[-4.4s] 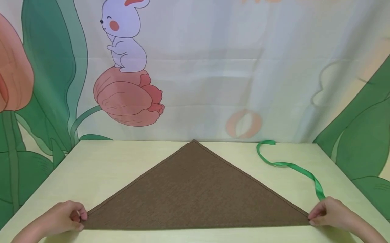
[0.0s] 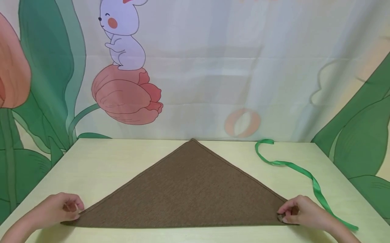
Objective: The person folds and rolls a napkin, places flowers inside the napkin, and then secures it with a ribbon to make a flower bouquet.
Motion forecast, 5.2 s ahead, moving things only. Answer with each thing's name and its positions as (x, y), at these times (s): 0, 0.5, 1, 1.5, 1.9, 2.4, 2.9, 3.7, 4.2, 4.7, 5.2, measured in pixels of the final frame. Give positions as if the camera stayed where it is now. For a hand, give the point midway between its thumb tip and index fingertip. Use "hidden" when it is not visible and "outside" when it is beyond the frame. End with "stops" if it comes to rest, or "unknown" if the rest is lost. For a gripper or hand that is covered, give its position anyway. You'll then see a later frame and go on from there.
left hand: (92, 206) (163, 194) (243, 206) (270, 211) (275, 211) (275, 212) (275, 213) (275, 213) (271, 210) (263, 209) (257, 208)
right hand: (273, 210) (278, 208) (276, 208) (277, 210) (276, 210) (280, 207) (282, 202) (281, 197) (273, 194) (265, 196) (259, 201)

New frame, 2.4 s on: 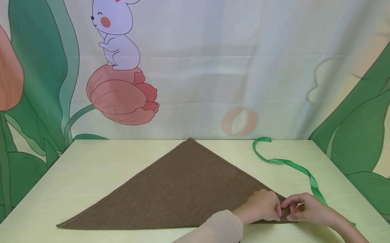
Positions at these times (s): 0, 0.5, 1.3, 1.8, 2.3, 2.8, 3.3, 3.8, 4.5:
left hand: (273, 210) (272, 211) (273, 211) (269, 209) (260, 208) (255, 207) stops
right hand: (277, 205) (280, 200) (279, 195) (271, 192) (263, 195) (257, 200) (261, 203) (261, 202) (258, 188)

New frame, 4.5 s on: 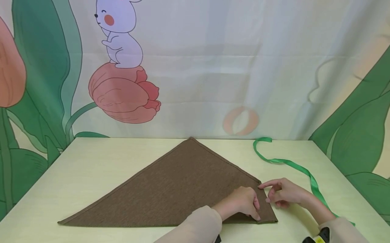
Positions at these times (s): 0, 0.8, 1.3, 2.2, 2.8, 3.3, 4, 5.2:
left hand: (253, 208) (253, 207) (253, 207) (241, 201) (238, 202) (234, 198) (234, 202) (235, 202)
right hand: (258, 188) (261, 197) (261, 198) (243, 193) (247, 198) (244, 202) (240, 195) (242, 184)

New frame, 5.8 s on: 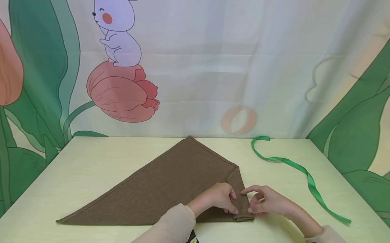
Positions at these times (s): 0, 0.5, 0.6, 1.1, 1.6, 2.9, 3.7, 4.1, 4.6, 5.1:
left hand: (233, 200) (233, 188) (233, 190) (219, 188) (216, 186) (214, 191) stops
right hand: (240, 195) (233, 189) (230, 189) (228, 194) (225, 198) (219, 187) (217, 163) (220, 170) (221, 192) (219, 195)

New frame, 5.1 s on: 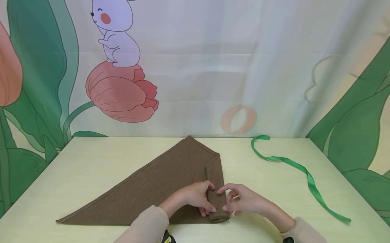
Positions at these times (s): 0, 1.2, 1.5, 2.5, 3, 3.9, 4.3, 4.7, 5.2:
brown cloth napkin: (174, 188) (167, 184) (167, 184) (167, 183) (167, 182) (167, 182) (168, 183) (178, 185) (192, 185)
left hand: (214, 193) (195, 184) (196, 188) (194, 192) (193, 191) (193, 191) (193, 191) (203, 194) (217, 195)
right hand: (218, 194) (204, 199) (202, 201) (200, 189) (197, 171) (198, 168) (198, 188) (208, 193) (222, 193)

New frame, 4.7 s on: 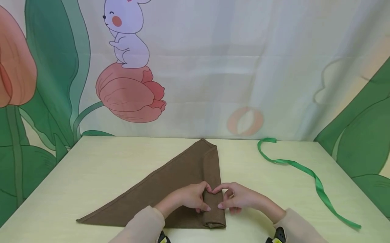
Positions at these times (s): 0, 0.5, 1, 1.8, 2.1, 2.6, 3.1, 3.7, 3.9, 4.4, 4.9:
brown cloth napkin: (184, 185) (198, 186) (197, 186) (190, 185) (189, 184) (188, 181) (187, 181) (187, 183) (187, 186) stops
left hand: (209, 195) (224, 196) (223, 196) (215, 189) (206, 188) (203, 185) (203, 194) (201, 201) (201, 204) stops
right hand: (214, 194) (228, 195) (226, 194) (212, 188) (212, 191) (212, 196) (209, 199) (208, 200) (207, 204) (206, 209) (203, 210)

